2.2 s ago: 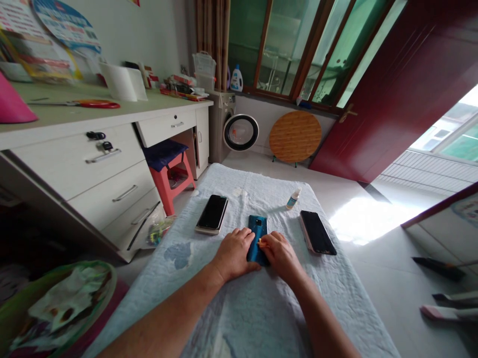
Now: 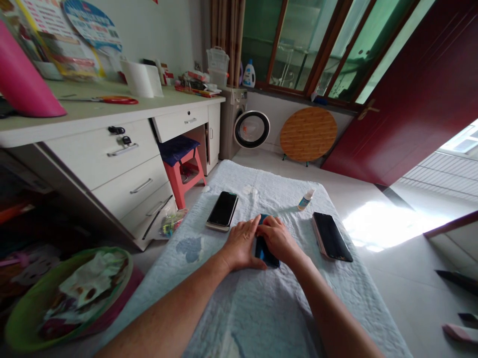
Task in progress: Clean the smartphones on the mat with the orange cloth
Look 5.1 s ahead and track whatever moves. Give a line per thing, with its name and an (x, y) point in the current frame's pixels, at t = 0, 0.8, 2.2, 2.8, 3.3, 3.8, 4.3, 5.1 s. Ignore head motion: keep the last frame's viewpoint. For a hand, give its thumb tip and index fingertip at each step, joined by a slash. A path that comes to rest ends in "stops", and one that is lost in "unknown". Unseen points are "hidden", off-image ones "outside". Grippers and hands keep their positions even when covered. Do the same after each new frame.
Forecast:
orange cloth: (259, 249) (258, 248) hidden (257, 245) (257, 266) (267, 274) (257, 269) (283, 271)
left hand: (265, 271)/(262, 216) (264, 270)/(258, 213) (261, 268)/(266, 232) (250, 242)/(264, 232) (260, 249)/(264, 230) (260, 251)/(265, 232) (260, 253)/(265, 232) unknown
right hand: (262, 233)/(255, 235) (259, 250)/(255, 253) (261, 258)/(253, 264) (261, 246)/(254, 249) (260, 265)/(255, 274) (267, 272)/(266, 282) (260, 273)/(256, 278) (286, 270)/(279, 276)

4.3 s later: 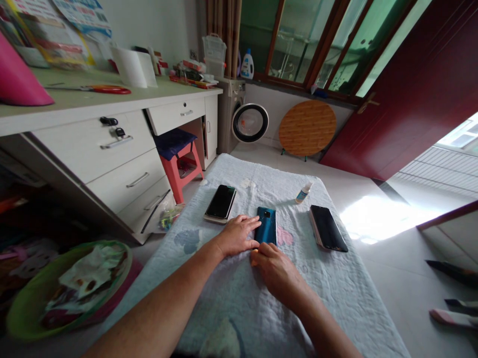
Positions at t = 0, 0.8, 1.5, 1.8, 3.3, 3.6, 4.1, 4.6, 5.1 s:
orange cloth: (255, 260) (280, 261) (277, 256) (268, 246) (257, 259) (259, 259) (270, 261) (284, 256) (269, 244)
right hand: (258, 263)/(254, 268) (283, 260)/(277, 266) (281, 259)/(274, 258) (272, 246)/(268, 252) (259, 263)/(256, 267) (261, 262)/(258, 267) (273, 261)/(269, 269) (287, 259)/(280, 261) (270, 242)/(267, 249)

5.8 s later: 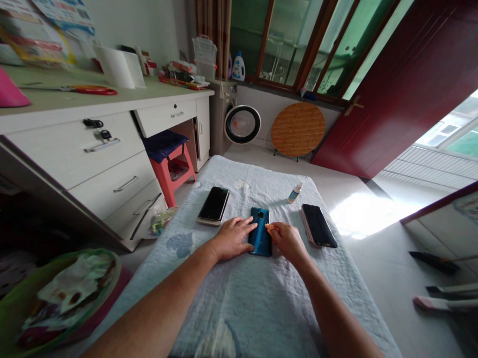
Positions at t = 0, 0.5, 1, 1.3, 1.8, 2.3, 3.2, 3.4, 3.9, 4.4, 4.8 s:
orange cloth: (270, 228) (271, 252) (259, 237) (261, 213) (256, 223) (266, 255) (275, 228) (282, 224) (283, 226) (284, 230) (282, 231)
left hand: (253, 249)/(258, 226) (253, 249)/(257, 225) (252, 249)/(257, 223) (254, 250)/(257, 221) (254, 250)/(253, 216) (253, 248)/(254, 222) stops
right hand: (272, 228)/(267, 232) (273, 254)/(266, 254) (262, 235)/(258, 240) (265, 212)/(262, 215) (259, 221)/(255, 227) (271, 256)/(262, 263) (281, 228)/(273, 228) (286, 227)/(279, 224) (288, 228)/(283, 225) (281, 231)/(284, 228) (283, 231)/(281, 235)

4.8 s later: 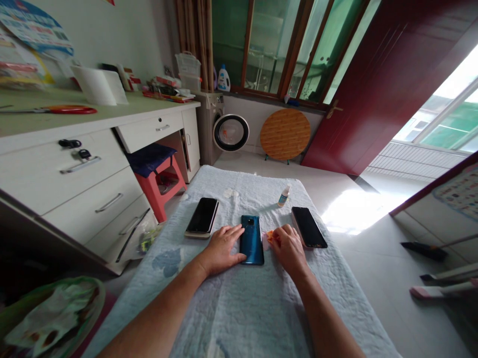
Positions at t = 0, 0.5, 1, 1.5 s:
orange cloth: (273, 237) (278, 240) (285, 244) (285, 244)
left hand: (244, 257)/(245, 230) (245, 258)/(245, 230) (252, 271)/(249, 233) (250, 259)/(249, 228)
right hand: (273, 237)/(273, 241) (267, 238)/(264, 242) (259, 247)/(255, 241) (256, 246)/(252, 235)

